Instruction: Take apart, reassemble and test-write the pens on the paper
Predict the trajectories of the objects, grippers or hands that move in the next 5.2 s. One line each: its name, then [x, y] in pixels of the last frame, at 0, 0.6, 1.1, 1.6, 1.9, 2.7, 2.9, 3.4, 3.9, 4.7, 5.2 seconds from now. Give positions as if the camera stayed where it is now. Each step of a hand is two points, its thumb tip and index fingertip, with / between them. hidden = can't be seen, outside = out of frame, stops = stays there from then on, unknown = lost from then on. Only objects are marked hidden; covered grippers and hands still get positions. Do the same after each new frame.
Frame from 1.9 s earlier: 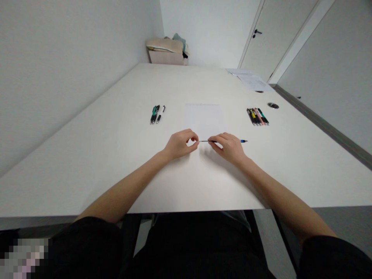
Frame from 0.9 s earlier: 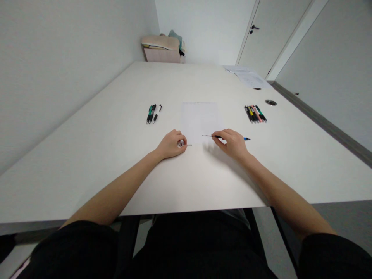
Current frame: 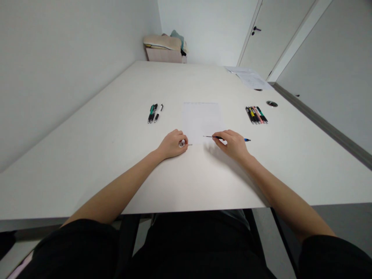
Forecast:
blue pen barrel: [232, 139] [232, 138] [226, 141] [227, 141] [229, 139] [239, 134] [238, 135] [237, 134] [234, 136] [221, 136] [219, 136]
black pen grip sleeve: [218, 137] [218, 137] [210, 141] [211, 141] [214, 139] [228, 133] [227, 133] [227, 132] [225, 132] [209, 134] [205, 135]
thin ink refill: [209, 136] [208, 137] [201, 141] [203, 141] [203, 138] [204, 140] [207, 142] stops
left hand: [187, 145]/[186, 145] [182, 131]/[182, 135] [201, 143]/[200, 140] [198, 142]/[199, 142] [195, 139]/[196, 141] [196, 140]/[197, 141] [202, 143]/[202, 144] [201, 143]/[201, 145] [203, 143]/[203, 143] [207, 135]/[205, 135] [205, 137]/[205, 135]
right hand: [215, 138]/[213, 137] [215, 138]/[212, 138] [207, 143]/[205, 141] [206, 143]/[206, 140] [209, 141]/[209, 138] [222, 134]/[221, 131] [223, 135]/[219, 131] [226, 134]/[219, 127] [224, 134]/[218, 125] [217, 139]/[215, 134] [218, 139]/[216, 136]

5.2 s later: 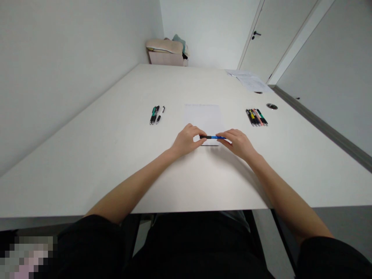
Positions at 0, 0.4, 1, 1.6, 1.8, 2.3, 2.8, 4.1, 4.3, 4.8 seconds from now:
blue pen barrel: [220, 137] [221, 137] [236, 132] [236, 135] [237, 136] [236, 138] [236, 142] [236, 142] [236, 142] [235, 140]
black pen grip sleeve: [205, 136] [203, 137] [227, 145] stops
left hand: [205, 139]/[205, 137] [204, 138]/[204, 137] [226, 147]/[226, 146] [228, 146]/[227, 145] [228, 147]/[226, 143] [175, 128]/[174, 131] [171, 133]/[171, 135] [171, 133]/[171, 134] [171, 133]/[171, 135] [175, 131]/[175, 134]
right hand: [218, 140]/[216, 137] [221, 140]/[218, 137] [234, 134]/[232, 132] [235, 137]/[234, 135] [235, 138]/[234, 137] [234, 139]/[234, 139] [238, 135]/[237, 136] [246, 128]/[248, 132] [239, 132]/[239, 136] [234, 140]/[232, 139]

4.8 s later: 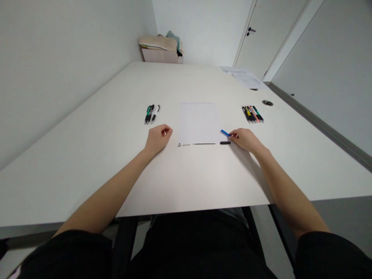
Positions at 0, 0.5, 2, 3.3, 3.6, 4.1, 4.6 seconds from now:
blue pen barrel: [232, 137] [234, 130] [220, 134] [230, 132] [231, 132] stops
black pen grip sleeve: [226, 143] [226, 143] [201, 132] [218, 130] [219, 131] [220, 131] [222, 129]
thin ink refill: [204, 144] [204, 144] [204, 144] [204, 144] [204, 144] [204, 143] [199, 130]
left hand: [171, 130]/[171, 133] [219, 143]/[217, 142] [198, 133]/[200, 131] [194, 141]/[194, 141] [195, 143]/[194, 144] [194, 141]/[193, 143] [188, 132]/[188, 134]
right hand: [231, 137]/[229, 136] [232, 129]/[229, 129] [221, 135]/[217, 133] [226, 133]/[222, 131] [226, 133]/[223, 131] [227, 133]/[224, 130] [229, 132]/[226, 129]

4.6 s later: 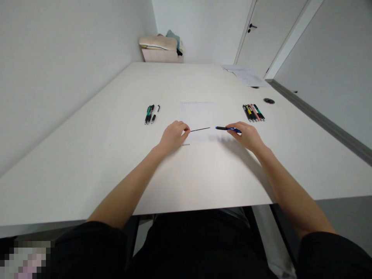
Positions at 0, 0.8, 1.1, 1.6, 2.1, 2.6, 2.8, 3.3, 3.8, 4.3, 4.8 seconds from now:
blue pen barrel: [234, 129] [229, 133] [223, 135] [223, 135] [222, 136] [222, 136] [224, 134] [224, 134] [224, 134] [221, 137] [220, 137]
black pen grip sleeve: [222, 128] [217, 132] [211, 135] [212, 135] [210, 136] [210, 136] [212, 134] [213, 134] [213, 134] [210, 136] [208, 137]
thin ink refill: [199, 129] [203, 132] [204, 135] [202, 135] [203, 136] [203, 136] [204, 134] [205, 133] [204, 134] [201, 137] [199, 138]
small pen spring: [186, 144] [186, 144] [186, 144] [186, 144] [186, 144] [186, 144] [186, 144] [186, 144] [191, 139] [194, 138] [195, 138]
left hand: [188, 131]/[188, 133] [194, 132]/[194, 134] [201, 136]/[200, 138] [199, 136]/[199, 137] [201, 137]/[201, 138] [199, 136]/[200, 133] [186, 134]/[188, 135] [182, 146]/[182, 146] [186, 140]/[186, 141] [189, 139]/[189, 140] [191, 140]/[190, 141]
right hand: [229, 131]/[226, 128] [224, 135]/[221, 132] [220, 137]/[215, 135] [220, 137]/[215, 135] [219, 138]/[214, 136] [219, 137]/[214, 135] [220, 136]/[216, 134] [221, 136]/[217, 134] [221, 136]/[217, 133] [218, 138]/[213, 136] [217, 139]/[212, 137]

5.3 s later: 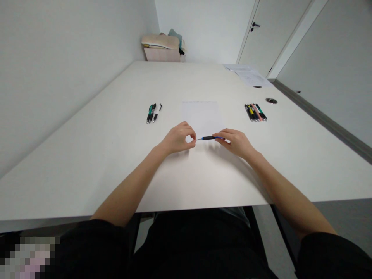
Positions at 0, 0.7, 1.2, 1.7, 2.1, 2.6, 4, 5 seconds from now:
silver pen tip cone: hidden hidden hidden [180, 143] [193, 132] [198, 134] [201, 135] [198, 137]
left hand: [194, 140]/[194, 141] [197, 141]/[197, 140] [190, 139]/[190, 136] [182, 144]/[180, 145] [195, 133]/[192, 132] [199, 136]/[198, 134] [203, 137]/[201, 135] [199, 130]/[197, 143]

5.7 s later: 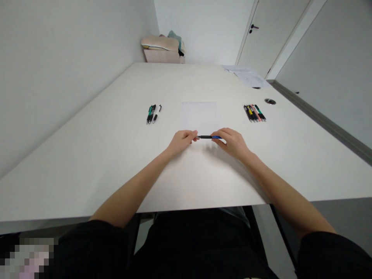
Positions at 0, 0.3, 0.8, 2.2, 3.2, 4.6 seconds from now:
blue pen barrel: [217, 137] [218, 137] [217, 137] [218, 123] [225, 127] [231, 127]
black pen grip sleeve: [206, 137] [206, 136] [205, 137] [204, 129] [213, 132] [219, 131]
silver pen tip cone: [198, 137] [199, 137] [198, 136] [197, 132] [207, 135] [212, 134]
left hand: [198, 132]/[198, 140] [201, 137]/[199, 141] [200, 138]/[200, 134] [200, 132]/[199, 135] [205, 133]/[207, 135] [201, 132]/[209, 136]
right hand: [214, 139]/[211, 137] [213, 139]/[212, 138] [213, 138]/[211, 136] [245, 117]/[234, 111] [251, 109]/[238, 126] [252, 114]/[244, 126]

